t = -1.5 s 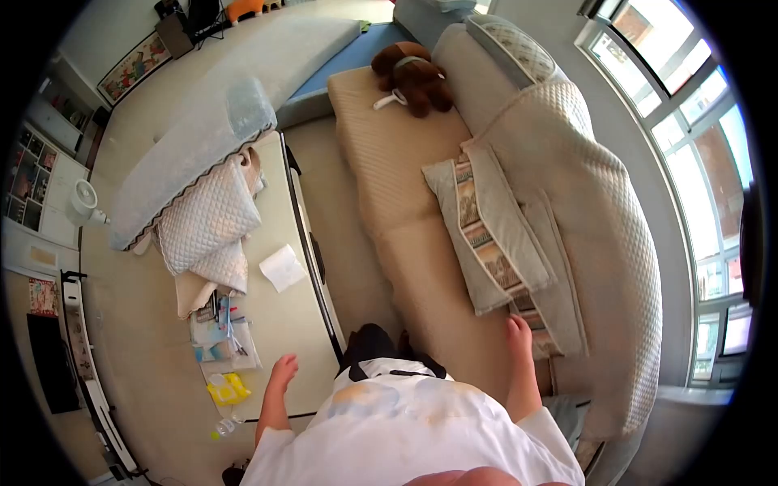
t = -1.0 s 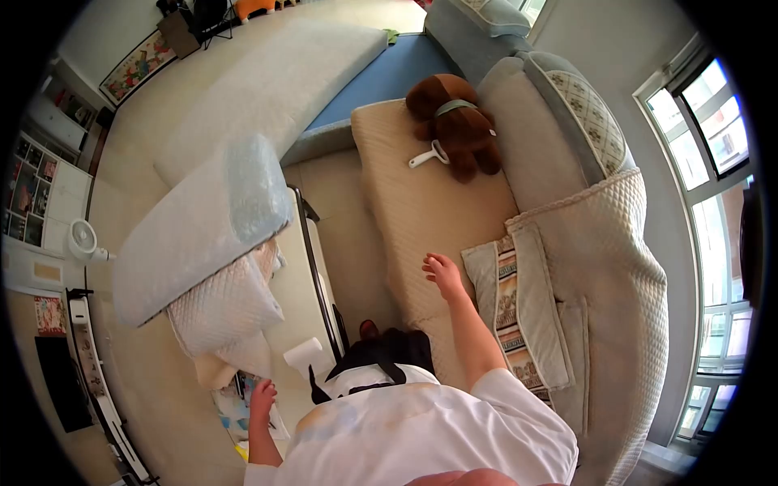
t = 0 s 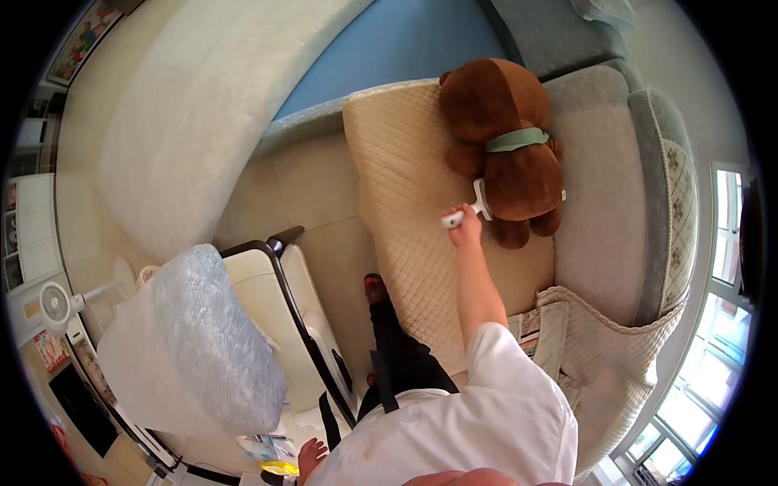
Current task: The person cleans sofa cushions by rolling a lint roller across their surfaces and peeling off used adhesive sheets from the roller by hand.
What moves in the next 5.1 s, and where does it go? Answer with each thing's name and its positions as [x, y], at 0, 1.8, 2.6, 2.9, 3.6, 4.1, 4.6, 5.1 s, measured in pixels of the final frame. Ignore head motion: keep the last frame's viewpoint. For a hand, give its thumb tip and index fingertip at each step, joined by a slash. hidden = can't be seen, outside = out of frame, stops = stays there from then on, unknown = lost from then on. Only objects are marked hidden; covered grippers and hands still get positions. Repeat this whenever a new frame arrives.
white lint roller: [475, 208] outside outside outside outside [108, 436] [64, 355] [66, 275]
left hand: [314, 445]/[313, 438] outside outside outside [211, 480]/[212, 478] [84, 454]/[85, 448] unknown
right hand: [461, 205]/[458, 207] outside outside outside [163, 485]/[161, 483] [127, 441]/[127, 439] [83, 370]/[83, 364] [80, 289]/[82, 276]

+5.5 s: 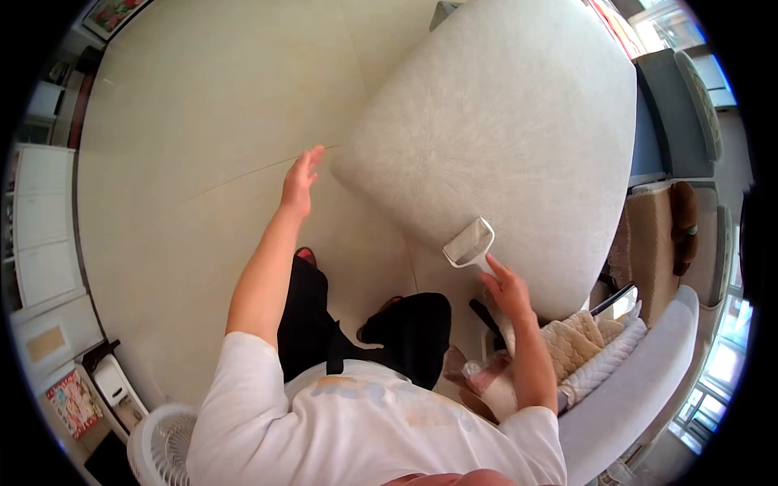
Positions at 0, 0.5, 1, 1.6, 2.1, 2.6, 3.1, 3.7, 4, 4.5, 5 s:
white lint roller: [470, 245] [421, 195] [346, 144] [464, 250] [392, 205] [384, 204] [356, 185] [485, 321] [458, 267] [510, 277] [531, 296]
left hand: [304, 151]/[320, 147] [337, 145]/[352, 143] [341, 149]/[353, 143] [339, 147]/[352, 141] [338, 143]/[352, 138] [338, 143]/[352, 138] [334, 143]/[347, 141] [326, 143]/[336, 137] [426, 144]/[445, 127] [499, 190]/[514, 173] unknown
right hand: [485, 278]/[489, 257] [443, 226]/[443, 201] [367, 169]/[364, 145] [477, 282]/[481, 257] [419, 234]/[408, 208] [405, 235]/[400, 210] [375, 219]/[373, 192] [468, 342]/[488, 336] [425, 292]/[452, 284] [476, 282]/[496, 282] [510, 296]/[523, 297]

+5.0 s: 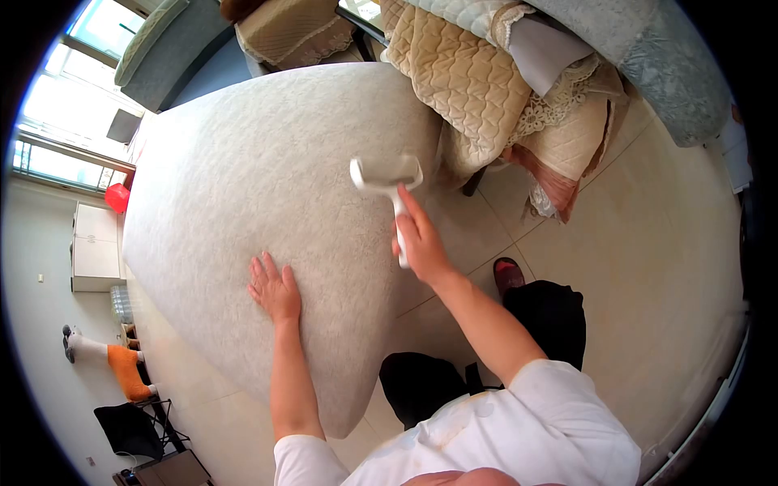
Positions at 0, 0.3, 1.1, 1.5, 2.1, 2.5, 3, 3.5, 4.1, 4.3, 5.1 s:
white lint roller: [389, 181] [399, 131] [439, 139] [425, 200] [435, 195] [401, 304] [412, 245] [385, 280] [331, 257] [413, 288] [234, 322]
right hand: [399, 220]/[397, 190] [415, 160]/[415, 137] [452, 156]/[451, 145] [441, 229]/[438, 211] [447, 216]/[445, 202] [423, 330]/[419, 309] [432, 277]/[427, 246] [422, 294]/[402, 273] [362, 269]/[343, 249] [440, 299]/[424, 278] [251, 320]/[240, 310]

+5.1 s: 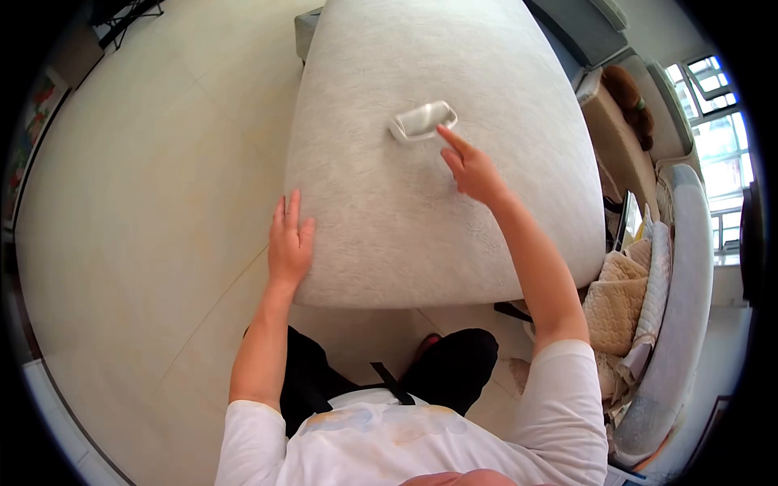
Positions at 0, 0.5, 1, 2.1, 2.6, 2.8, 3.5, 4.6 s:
white lint roller: [424, 124] [465, 189] [476, 280] [388, 241] [441, 284] [344, 275] [397, 289] [413, 337]
left hand: [309, 219]/[294, 192] [297, 217]/[284, 192] [280, 232]/[277, 215] [282, 234]/[288, 216] [277, 234]/[300, 227] [277, 231]/[300, 225] [279, 234]/[292, 232] [386, 432]/[342, 374]
right hand: [442, 155]/[438, 133] [487, 230]/[482, 200] [510, 308]/[496, 284] [433, 270]/[412, 244] [481, 311]/[462, 292] [394, 294]/[364, 275] [439, 319]/[417, 299] [428, 390]/[440, 349]

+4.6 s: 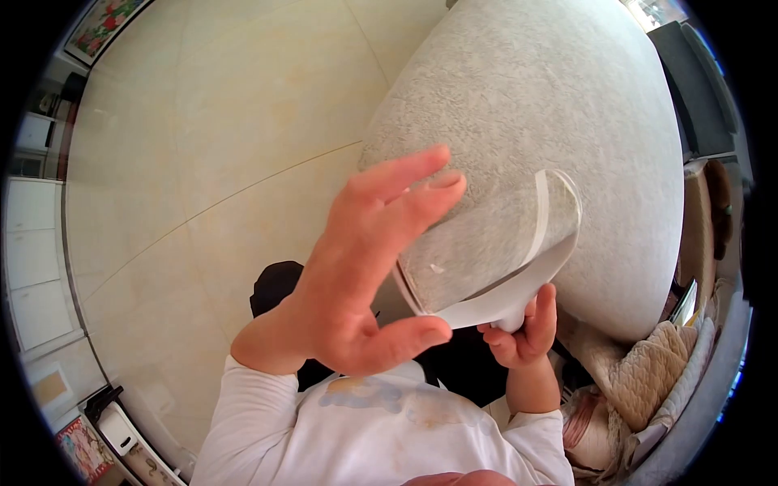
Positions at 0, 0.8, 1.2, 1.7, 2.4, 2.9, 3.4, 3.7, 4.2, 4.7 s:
white lint roller: [498, 255] [501, 234] [503, 232] [520, 233] [531, 219] [529, 211] [531, 209] [537, 205] [534, 197] [532, 188]
left hand: [448, 332]/[444, 184] [437, 284]/[424, 179] [411, 244]/[416, 184] [404, 247]/[410, 229] [392, 220]/[403, 193] [382, 201]/[397, 185] [390, 196]/[401, 183] [395, 203]/[405, 194] [388, 191]/[397, 193] [387, 185]/[391, 186]
right hand: [477, 341]/[529, 280] [476, 320]/[554, 264] [475, 324]/[550, 265] [484, 326]/[566, 271] [490, 315]/[571, 274] [484, 312]/[572, 269] [487, 307]/[576, 266] [499, 299]/[583, 260] [499, 289]/[576, 254] [501, 279]/[568, 243]

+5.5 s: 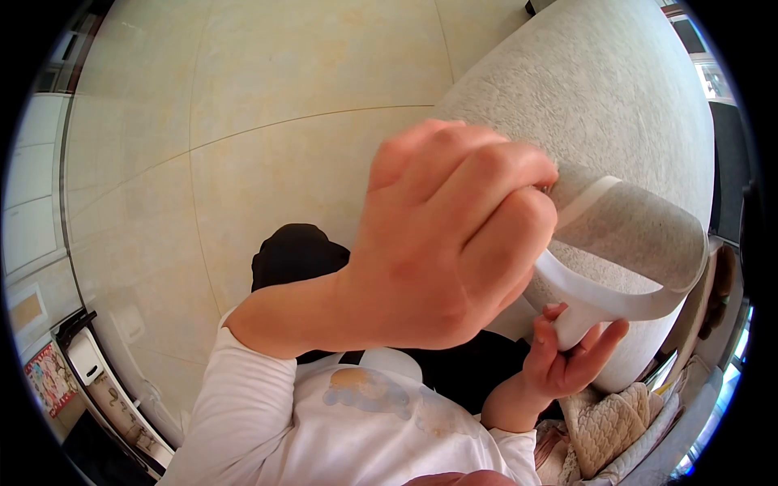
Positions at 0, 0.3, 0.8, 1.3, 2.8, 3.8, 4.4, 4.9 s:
white lint roller: [615, 249] [615, 246] [615, 243] [612, 241] [578, 273] [532, 268] [530, 257] [538, 252]
used adhesive lint sheet: hidden hidden hidden hidden [563, 236] [499, 170] [520, 148] [542, 161]
left hand: [502, 207]/[520, 211] [500, 209]/[524, 214] [497, 203]/[511, 208] [492, 208]/[498, 209] [495, 208]/[485, 201] [348, 37]/[377, 57] [435, 66]/[456, 74] [487, 176]/[525, 140]
right hand: [547, 324]/[631, 323] [545, 324]/[632, 321] [541, 324]/[629, 314] [543, 324]/[630, 314] [534, 342]/[602, 335] [508, 334]/[558, 314] [506, 328]/[552, 304] [509, 328]/[557, 302]

